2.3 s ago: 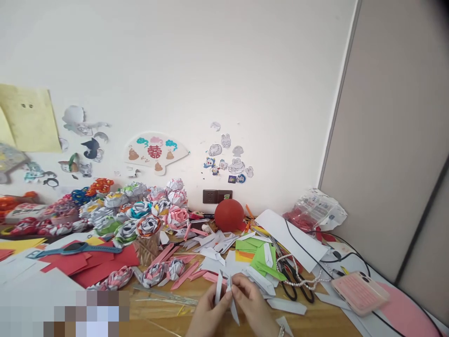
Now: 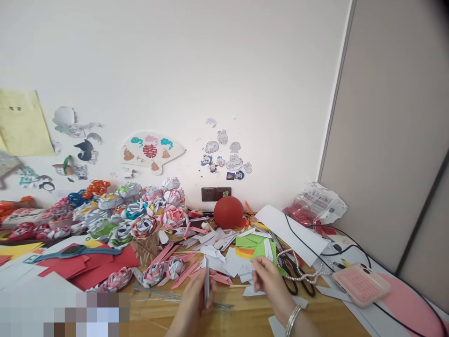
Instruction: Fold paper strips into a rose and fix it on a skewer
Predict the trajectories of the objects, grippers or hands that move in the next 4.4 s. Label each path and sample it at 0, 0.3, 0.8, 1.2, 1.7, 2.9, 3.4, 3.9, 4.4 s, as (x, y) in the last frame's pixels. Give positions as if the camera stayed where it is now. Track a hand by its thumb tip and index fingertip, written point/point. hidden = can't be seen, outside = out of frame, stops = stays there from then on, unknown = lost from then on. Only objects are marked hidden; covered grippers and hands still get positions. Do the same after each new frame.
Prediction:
bunch of folded white paper strips: (207, 280) (221, 292) (226, 291) (220, 284) (220, 286) (219, 285) (213, 293) (216, 292) (229, 295)
left hand: (207, 265)/(214, 274) (223, 278)/(228, 283) (225, 285)/(230, 288) (222, 280)/(222, 277) (222, 278)/(209, 275) (218, 275)/(218, 269) (218, 274)/(216, 274) (218, 275)/(216, 276) (229, 287)/(227, 287)
right hand: (252, 258)/(253, 270) (244, 272)/(241, 279) (237, 286)/(235, 292) (231, 296)/(226, 294) (231, 298)/(226, 295) (236, 287)/(232, 292) (273, 253)/(269, 252) (262, 276)/(257, 273) (232, 296)/(227, 296)

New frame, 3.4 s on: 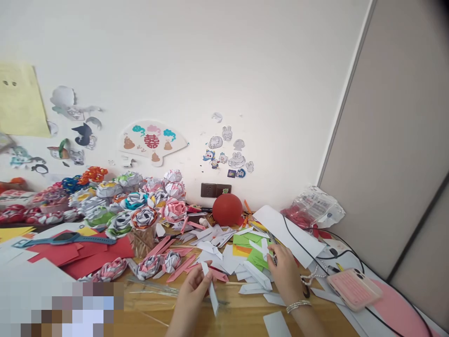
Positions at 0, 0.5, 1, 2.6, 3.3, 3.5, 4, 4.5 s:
bunch of folded white paper strips: (210, 288) (220, 286) (238, 289) (184, 285) (185, 296) (190, 290) (181, 283) (211, 289)
folded pink paper strip: (219, 275) (219, 275) (219, 275) (219, 275) (219, 275) (219, 275) (206, 272) (227, 269)
left hand: (217, 270)/(213, 270) (216, 271)/(214, 272) (227, 283)/(224, 283) (200, 258)/(194, 271) (203, 261)/(205, 260) (211, 267)/(210, 263) (200, 257)/(197, 266) (218, 273)/(220, 269)
right hand: (270, 253)/(267, 251) (258, 274)/(253, 271) (228, 293)/(224, 292) unknown

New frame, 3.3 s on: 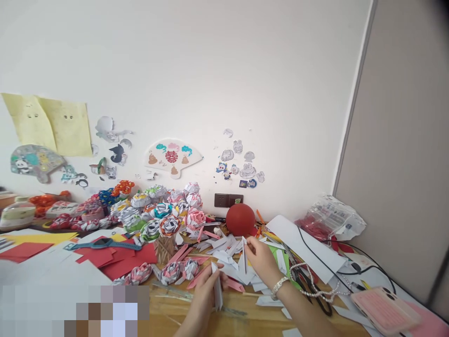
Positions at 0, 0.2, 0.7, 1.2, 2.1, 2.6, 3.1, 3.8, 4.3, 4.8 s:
bunch of folded white paper strips: (217, 288) (222, 282) (214, 278) (238, 285) (239, 298) (245, 302) stops
folded pink paper strip: (235, 285) (235, 285) (225, 280) (246, 276) (249, 284) (249, 282) (251, 282) hidden hidden hidden
pink and white paper rose: (171, 272) (171, 272) (171, 272) (171, 272) (174, 272) (176, 271) (207, 264) (239, 289) (231, 283) (232, 285)
left hand: (222, 268)/(224, 268) (230, 274)/(229, 271) (220, 265)/(216, 273) (237, 281)/(238, 278) (236, 297)/(237, 277) (176, 277)/(171, 263) (207, 259)/(207, 257) (233, 283)/(239, 274) (238, 291)/(223, 257) (236, 295)/(223, 261)
right hand: (248, 246)/(246, 252) (254, 267)/(247, 268) (236, 279)/(231, 283) (248, 283)/(246, 277) (248, 291)/(243, 278) (252, 292)/(242, 282) (252, 289)/(243, 276) (241, 304)/(235, 274) (247, 305)/(234, 277) (245, 304)/(236, 275)

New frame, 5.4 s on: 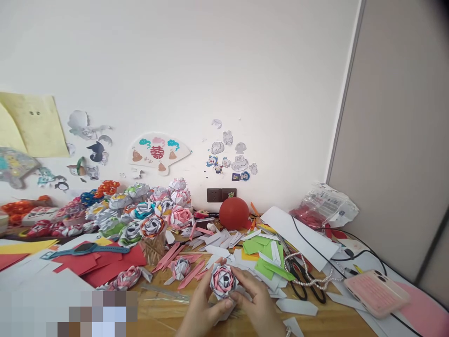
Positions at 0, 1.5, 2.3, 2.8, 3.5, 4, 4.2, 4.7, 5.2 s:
pink and white paper rose: (222, 281) (220, 288) stops
left hand: (229, 297)/(222, 262) (231, 302)/(223, 270) (232, 304)/(231, 290) (234, 300)/(228, 294) (231, 301)/(230, 301) (235, 303)/(229, 295) (236, 304)/(231, 293) (234, 304)/(229, 293) (235, 304)/(229, 289)
right hand: (231, 293)/(228, 266) (231, 301)/(225, 270) (238, 295)/(233, 296) (235, 293)/(233, 296) (235, 291)/(234, 294) (237, 294)/(231, 296) stops

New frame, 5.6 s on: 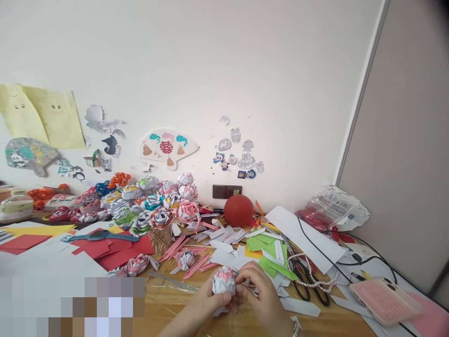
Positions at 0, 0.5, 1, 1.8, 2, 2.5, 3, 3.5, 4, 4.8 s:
left hand: (234, 293)/(234, 288) (236, 289)/(232, 273) (232, 289)/(230, 279) (230, 287)/(228, 275) (231, 287)/(229, 273) (230, 289)/(229, 273) (230, 285)/(229, 271) (231, 284)/(232, 272) (232, 286)/(234, 275) (232, 285)/(232, 278)

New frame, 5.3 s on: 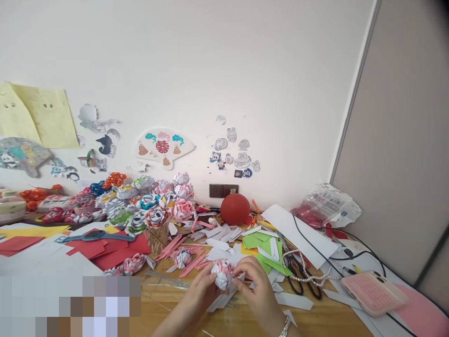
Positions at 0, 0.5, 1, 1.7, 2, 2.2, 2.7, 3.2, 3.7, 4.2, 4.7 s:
left hand: (218, 272)/(226, 269) (230, 279)/(231, 273) (229, 279)/(229, 276) (229, 280)/(228, 276) (230, 278)/(229, 277) (229, 279)/(229, 277) (231, 284)/(229, 278) (232, 282)/(227, 283) (232, 282)/(229, 280) (231, 287)/(229, 272) (231, 289)/(228, 266)

